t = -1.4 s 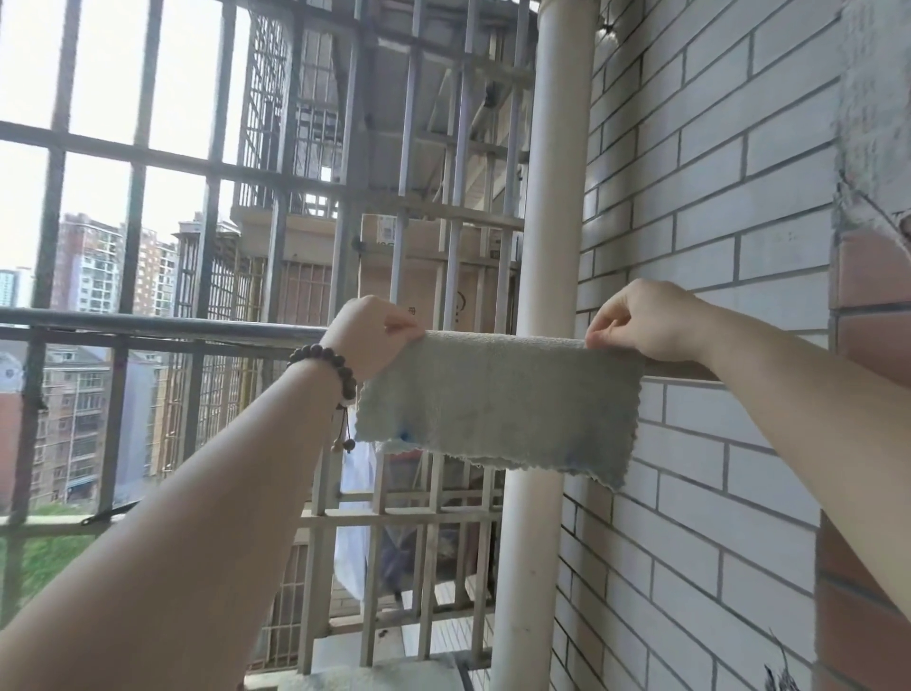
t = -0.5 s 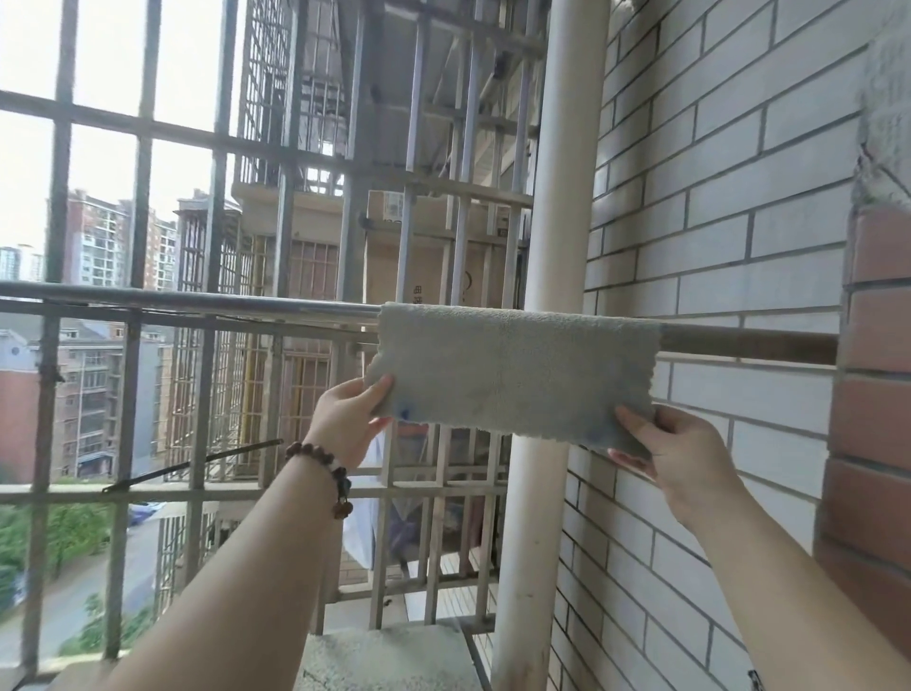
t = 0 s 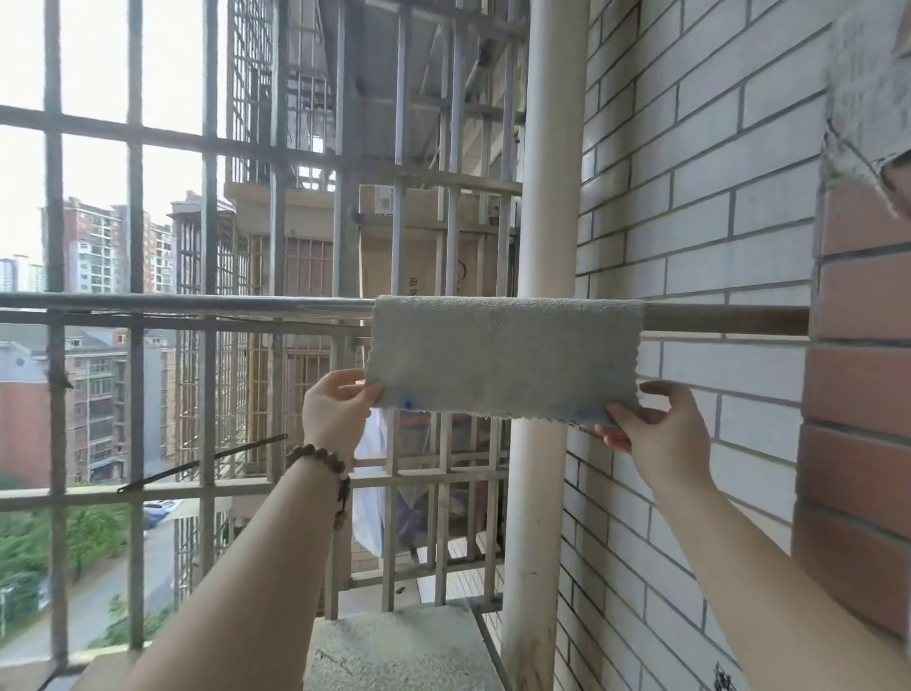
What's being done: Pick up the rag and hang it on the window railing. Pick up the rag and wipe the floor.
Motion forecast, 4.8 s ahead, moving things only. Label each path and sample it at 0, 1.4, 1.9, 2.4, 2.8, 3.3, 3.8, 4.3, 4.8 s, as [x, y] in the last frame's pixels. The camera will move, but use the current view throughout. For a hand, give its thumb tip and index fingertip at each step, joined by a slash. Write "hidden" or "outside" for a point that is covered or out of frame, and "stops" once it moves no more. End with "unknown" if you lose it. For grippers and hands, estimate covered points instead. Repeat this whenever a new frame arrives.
grey-green rag with zigzag edges: [504, 358] [484, 482] hidden hidden hidden hidden hidden hidden hidden
left hand: [378, 385]/[368, 377] outside unknown
right hand: [613, 402]/[636, 388] outside unknown

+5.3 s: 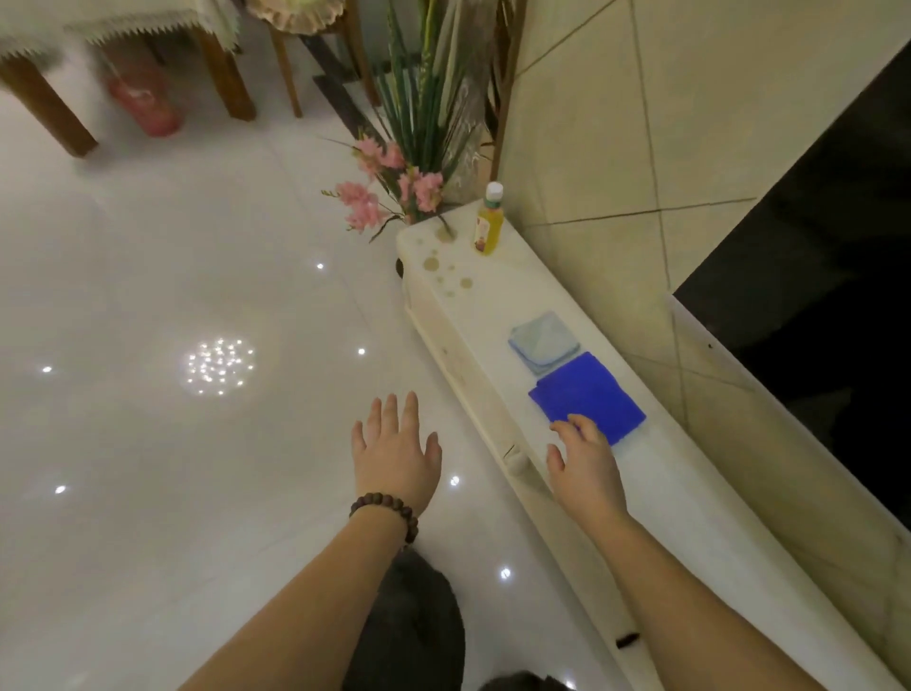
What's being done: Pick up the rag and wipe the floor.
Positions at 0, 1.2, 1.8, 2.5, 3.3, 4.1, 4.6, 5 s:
folded light blue rag: [544, 342] [539, 332] [370, 300] [234, 321] [260, 341] [239, 324] [269, 307] [343, 305]
left hand: [433, 426]/[408, 386] [445, 357]/[432, 339] [283, 310]/[260, 297] [169, 347]/[152, 341] [239, 355]/[221, 348] [248, 362]/[225, 359] stops
right hand: [551, 441]/[555, 418] [529, 336]/[538, 321] [366, 302]/[366, 282] [222, 318]/[227, 305] [254, 343]/[256, 325] [224, 337]/[222, 328] [250, 313]/[253, 307] [324, 301]/[338, 293]

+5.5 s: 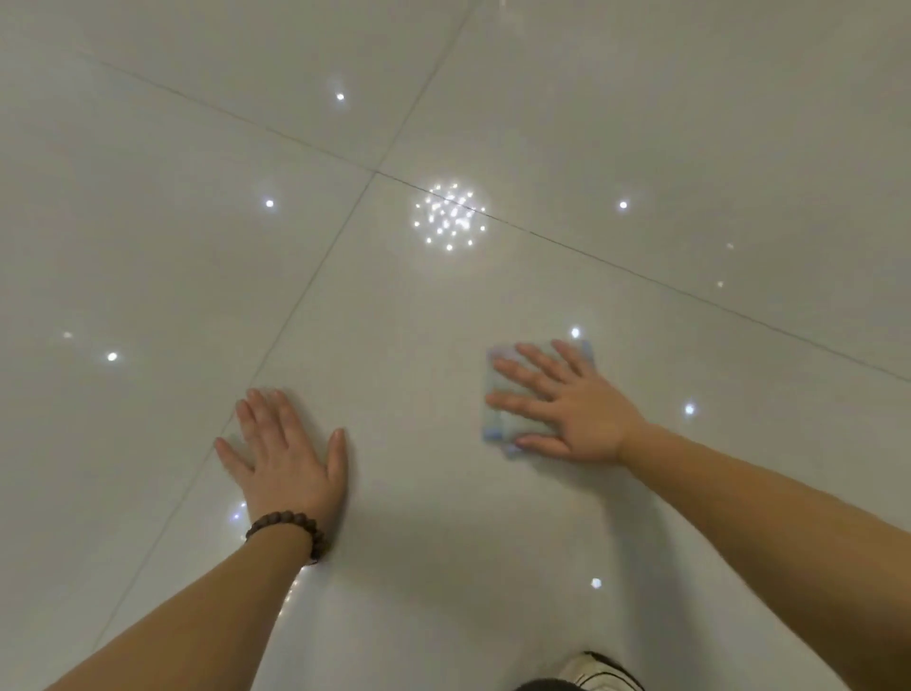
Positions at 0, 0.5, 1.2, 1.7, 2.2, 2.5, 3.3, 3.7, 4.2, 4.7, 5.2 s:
folded light blue rag: [535, 395] [386, 339] [445, 167] [437, 193] [496, 279] [375, 378] [634, 436] [507, 497] [844, 641] outside outside
left hand: [333, 429]/[268, 397] [321, 431]/[256, 408] [321, 435]/[257, 414] [322, 434]/[259, 415] [322, 433]/[257, 410] [322, 433]/[254, 405] [325, 436]/[255, 406] [387, 537]/[335, 476] [557, 650]/[502, 578] stops
right hand: [518, 428]/[498, 385] [377, 380]/[355, 346] [404, 154]/[426, 135] [395, 190]/[410, 162] [460, 282]/[478, 250] [323, 404]/[339, 357] [600, 429]/[625, 389] [459, 527]/[469, 468] [802, 587]/[844, 578] outside outside/[829, 684]

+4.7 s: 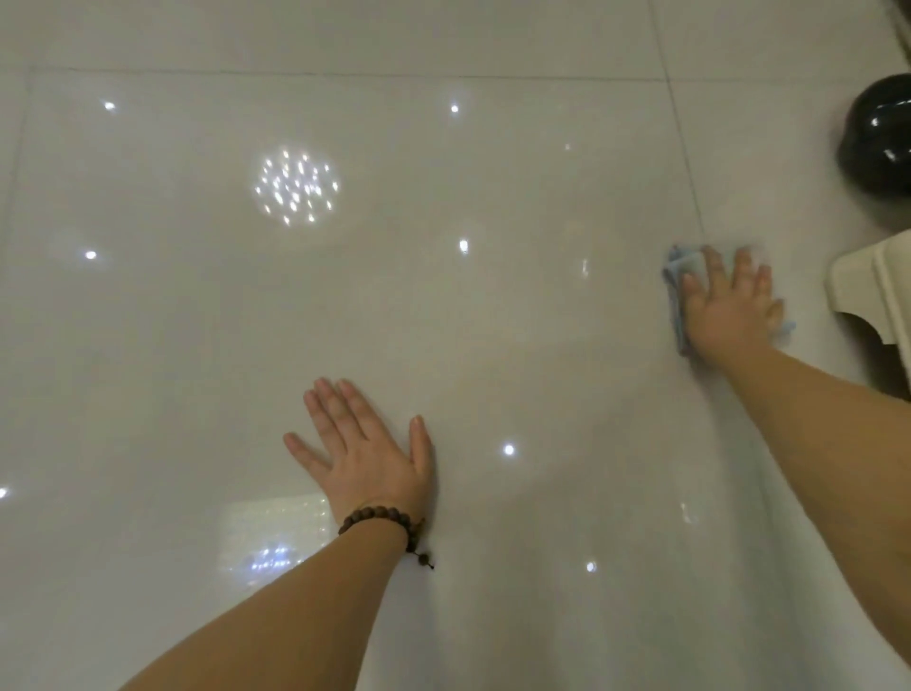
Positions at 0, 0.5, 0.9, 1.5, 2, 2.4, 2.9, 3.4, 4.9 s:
folded light blue rag: [716, 299] [664, 367] [513, 358] [638, 372] [760, 458] [730, 475] [346, 562] [140, 557] outside
left hand: [409, 417]/[336, 386] [409, 418]/[336, 387] [409, 417]/[336, 386] [408, 419]/[335, 387] [424, 516]/[363, 465] [448, 570]/[378, 508] outside [88, 688]/outside [87, 689]/outside
right hand: [684, 272]/[707, 252] [619, 376]/[634, 334] [470, 383]/[474, 338] [587, 368]/[610, 329] [706, 433]/[744, 407] [674, 477]/[699, 426] [334, 618]/[308, 550] [138, 610]/[109, 559] outside

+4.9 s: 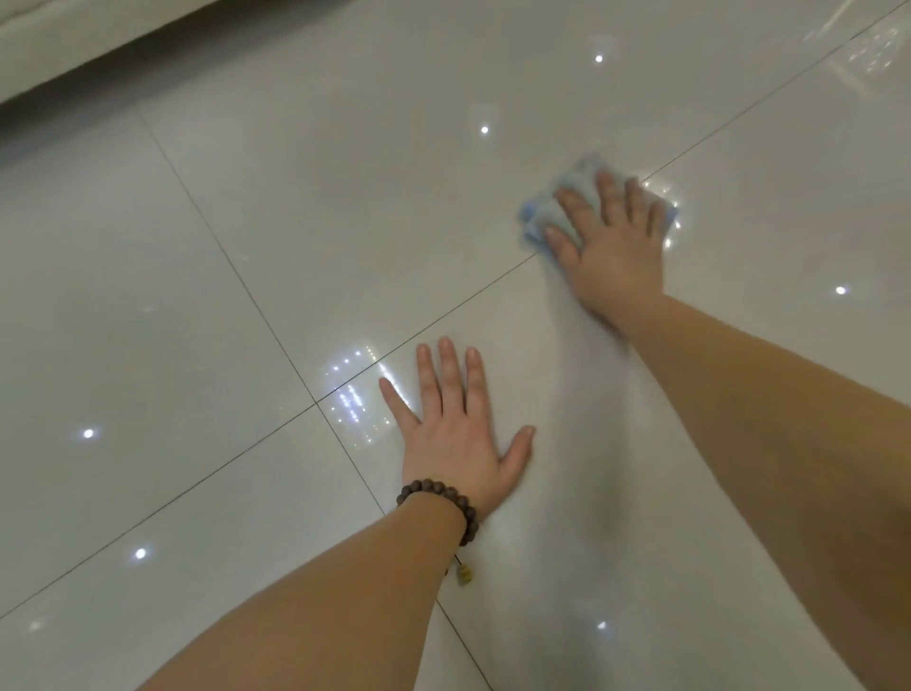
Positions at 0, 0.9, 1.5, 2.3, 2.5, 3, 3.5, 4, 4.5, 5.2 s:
folded light blue rag: [594, 212] [552, 258] [597, 293] [491, 428] [806, 505] outside outside outside outside outside
left hand: [525, 420]/[466, 348] [366, 435]/[292, 399] [384, 442]/[296, 400] [402, 483]/[300, 408] [509, 637]/[407, 504] outside/[452, 557] outside/[453, 560] outside/[457, 561] outside outside
right hand: [552, 229]/[565, 190] [502, 276]/[525, 232] [551, 283]/[590, 252] [462, 469]/[470, 405] [750, 499]/[793, 457] [895, 640]/outside outside/[739, 664] outside outside outside

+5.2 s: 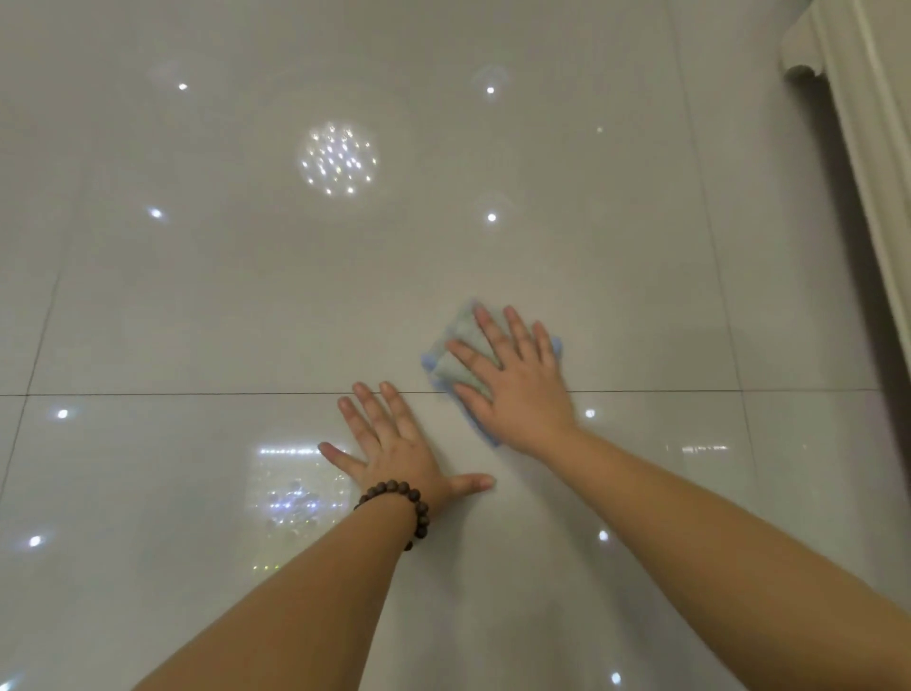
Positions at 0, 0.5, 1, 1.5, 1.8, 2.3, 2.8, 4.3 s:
folded light blue rag: [481, 363] [525, 361] [738, 385] [767, 430] [553, 464] [353, 565] [158, 607] [41, 466]
left hand: [500, 475]/[376, 384] [503, 476]/[378, 384] [504, 479]/[376, 386] [476, 483]/[379, 385] [445, 480]/[368, 419] [256, 580]/[155, 556] [46, 686]/outside [66, 674]/outside
right hand: [457, 389]/[454, 350] [489, 375]/[500, 336] [697, 363]/[728, 354] [747, 416]/[785, 407] [540, 487]/[539, 438] [345, 607]/[320, 561] [155, 662]/[134, 619] [8, 499]/[23, 446]

